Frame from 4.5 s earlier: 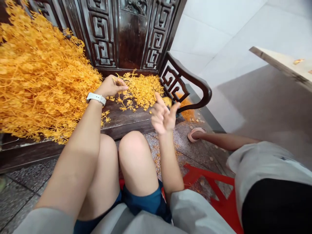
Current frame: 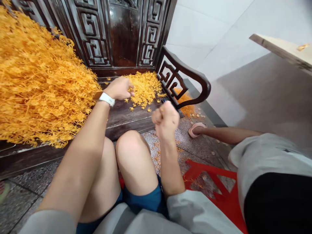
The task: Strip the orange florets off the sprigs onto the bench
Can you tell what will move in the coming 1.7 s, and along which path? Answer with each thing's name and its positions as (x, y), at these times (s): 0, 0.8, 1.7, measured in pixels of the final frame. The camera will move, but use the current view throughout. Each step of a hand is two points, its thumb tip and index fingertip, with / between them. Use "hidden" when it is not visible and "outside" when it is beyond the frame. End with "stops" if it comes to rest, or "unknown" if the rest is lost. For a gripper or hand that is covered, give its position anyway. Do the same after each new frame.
orange branched sprig: hidden (116, 58) (106, 53)
small orange floret piece: hidden (141, 102) (156, 158)
right hand: (163, 103)/(161, 117) (145, 95)/(138, 101) (150, 157)/(156, 164)

